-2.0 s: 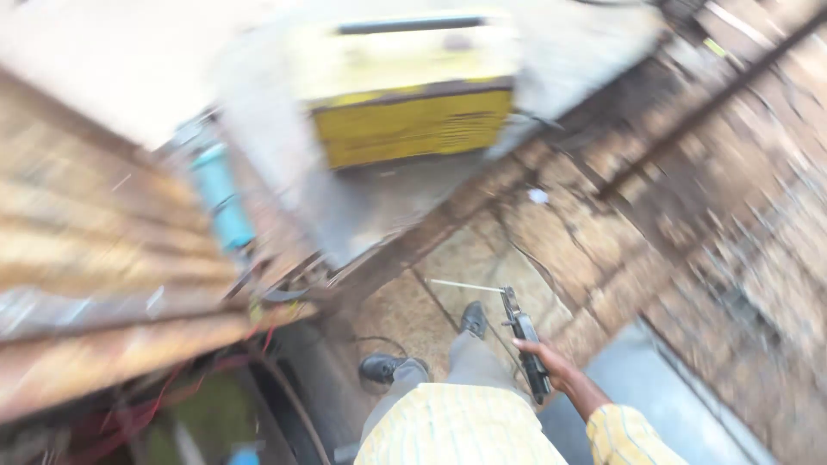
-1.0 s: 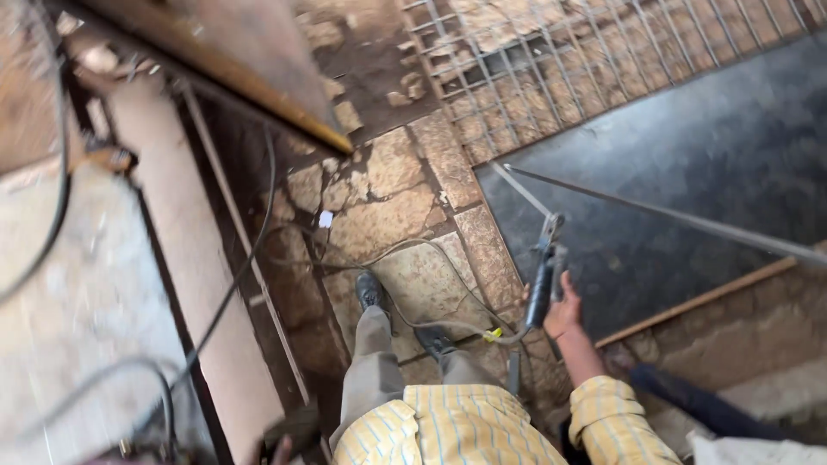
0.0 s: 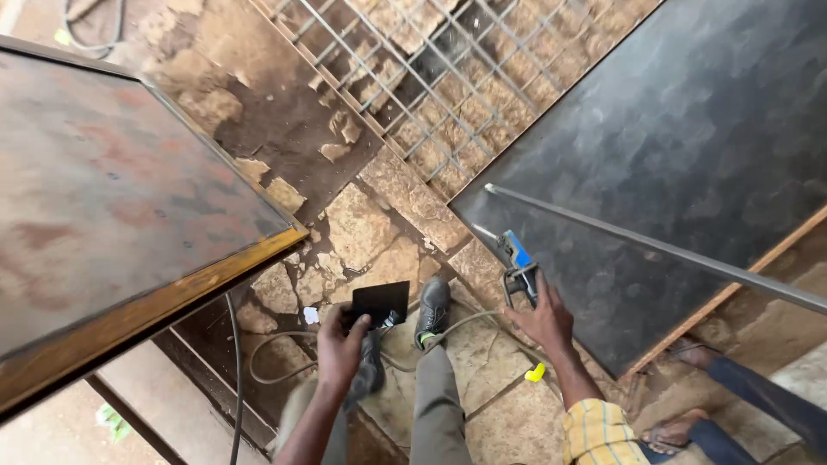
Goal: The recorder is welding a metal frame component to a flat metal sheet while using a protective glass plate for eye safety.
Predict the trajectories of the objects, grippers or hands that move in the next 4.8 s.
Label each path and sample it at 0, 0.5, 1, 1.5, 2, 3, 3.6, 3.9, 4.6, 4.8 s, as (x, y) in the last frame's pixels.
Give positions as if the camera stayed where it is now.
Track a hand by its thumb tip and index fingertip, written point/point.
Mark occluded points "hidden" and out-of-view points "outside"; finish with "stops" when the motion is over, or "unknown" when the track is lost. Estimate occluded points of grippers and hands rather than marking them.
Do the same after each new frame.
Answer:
blue and black electrode holder with welding rod: (521, 271) (497, 235) (496, 245) (497, 244) (499, 247) (502, 269) (504, 270) (498, 268) (487, 257) (488, 258)
dark rectangular welding glass: (380, 305) (406, 253) (444, 196) (453, 186) (458, 211) (481, 272) (485, 283) (486, 279) (478, 272) (478, 278)
left hand: (365, 320)/(359, 311) (396, 262)/(393, 257) (431, 203)/(426, 195) (442, 194)/(438, 188) (452, 206)/(455, 208) (487, 261)/(492, 265) (491, 269)/(495, 269) (491, 263)/(497, 264) (486, 256)/(490, 254) (485, 261)/(488, 259)
right hand: (505, 315)/(540, 270) (483, 263)/(514, 235) (481, 270)/(513, 243) (474, 271)/(511, 246) (476, 267)/(515, 252) (492, 277)/(503, 264) (494, 280)/(512, 269) (506, 280)/(514, 272) (502, 280)/(497, 274) (501, 278)/(485, 271)

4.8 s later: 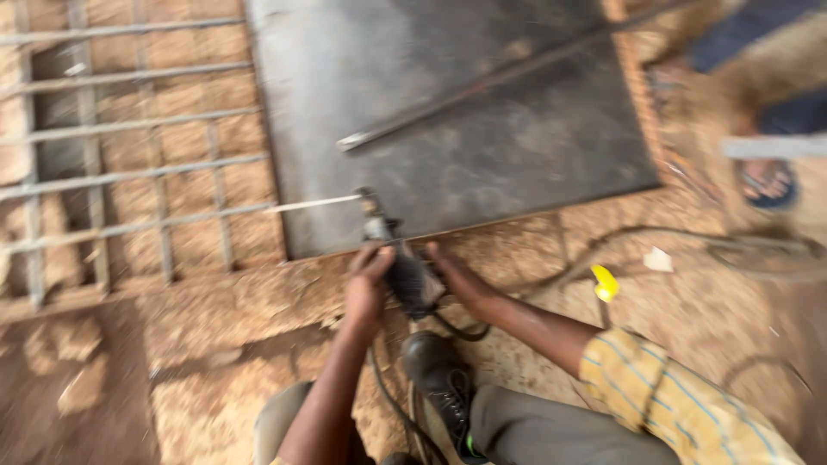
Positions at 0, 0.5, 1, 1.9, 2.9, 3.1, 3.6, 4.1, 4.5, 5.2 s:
blue and black electrode holder with welding rod: (388, 243) (395, 240) (396, 239) (397, 242) (389, 243) (383, 243) (374, 251) (375, 248) (390, 254) (417, 241)
dark rectangular welding glass: (411, 280) (426, 285) (424, 290) (402, 291) (400, 289) (397, 287) (388, 287) (387, 283) (415, 296) (407, 315)
left hand: (389, 250)/(391, 244) (408, 258)/(414, 259) (404, 259)/(410, 256) (389, 261)/(392, 259) (383, 259)/(387, 255) (379, 257)/(382, 255) (368, 257)/(377, 246) (370, 260)/(376, 250) (400, 264)/(401, 258) (403, 279)/(398, 262)
right hand: (433, 243)/(412, 260) (439, 247)/(421, 262) (436, 246)/(414, 265) (434, 248)/(427, 251) (446, 255)/(427, 280) (449, 257)/(431, 281) (604, 165)/(596, 175) outside (496, 207)/(486, 218) (419, 231)/(414, 238)

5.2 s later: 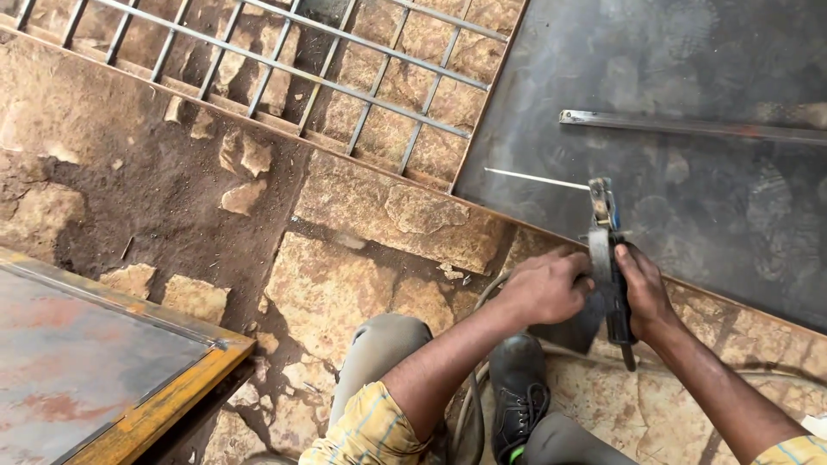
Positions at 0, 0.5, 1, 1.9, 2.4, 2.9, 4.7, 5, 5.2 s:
blue and black electrode holder with welding rod: (607, 256) (606, 235) (622, 239) (683, 206) (621, 232) (675, 258) outside outside outside
dark rectangular welding glass: (572, 320) (582, 344) (572, 307) (568, 282) (585, 307) (668, 352) hidden hidden hidden
left hand: (595, 286)/(591, 266) (606, 320)/(601, 310) (587, 280)/(585, 269) (564, 244)/(556, 237) (592, 266)/(592, 273) (678, 303)/(675, 307) unknown
right hand: (619, 248)/(604, 251) (604, 250)/(626, 214) (629, 241)/(632, 224) (695, 201)/(691, 184) (638, 225)/(621, 223) (694, 279)/(676, 243) outside outside outside

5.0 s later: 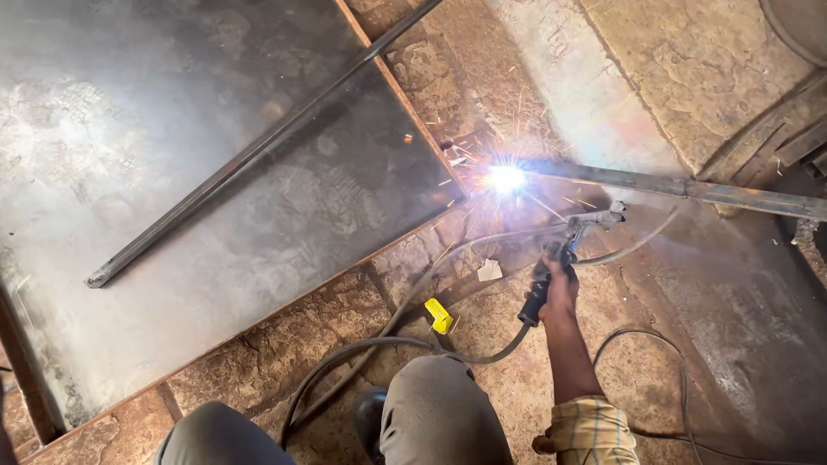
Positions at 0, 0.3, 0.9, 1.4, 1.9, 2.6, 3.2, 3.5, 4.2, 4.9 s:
blue and black electrode holder with welding rod: (553, 258) (566, 262) (548, 263) (538, 263) (515, 226) (521, 202) (509, 226) (515, 207) (509, 232) (505, 221)
dark rectangular welding glass: hidden hidden (33, 350) (126, 293) (395, 228) (499, 236) (391, 199) (484, 244) (422, 222) (386, 223)
right hand: (542, 254)/(546, 258) (550, 254)/(558, 253) (554, 253)/(540, 259) (518, 259)/(540, 250) (493, 230)/(518, 222) (511, 228)/(504, 222) (480, 230)/(517, 222) (488, 231)/(515, 223) (502, 223)/(504, 226) (472, 240)/(527, 218)

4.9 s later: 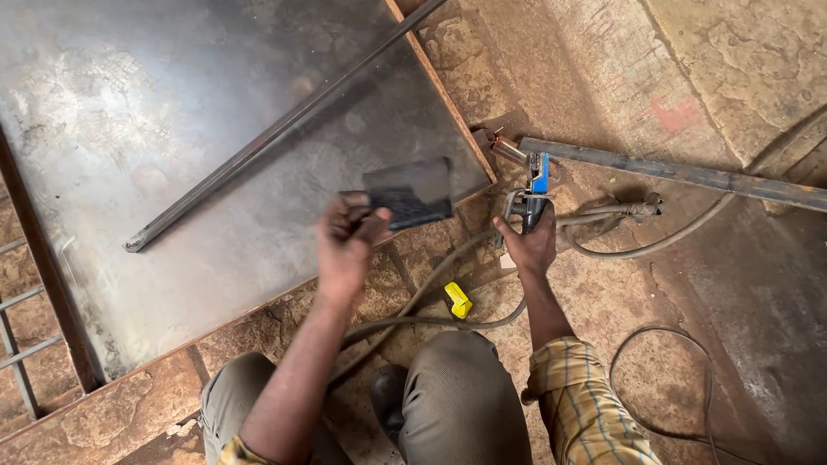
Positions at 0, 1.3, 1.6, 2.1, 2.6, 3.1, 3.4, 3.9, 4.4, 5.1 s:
blue and black electrode holder with welding rod: (530, 204) (509, 221) (385, 255) (279, 347) (285, 322) (311, 325) (322, 345) (212, 338) (39, 389) (91, 363)
dark rectangular welding glass: (408, 195) (151, 282) outside outside outside outside outside outside outside outside
left hand: (382, 212)/(373, 206) (131, 318)/(116, 311) outside outside outside outside outside outside outside outside
right hand: (494, 222)/(554, 202) (496, 227)/(523, 201) (386, 257)/(379, 235) (291, 369)/(276, 321) (320, 337)/(271, 300) (341, 346)/(301, 304) (346, 370)/(317, 320) (206, 333)/(229, 336) (8, 424)/(44, 364) (110, 406)/(106, 344)

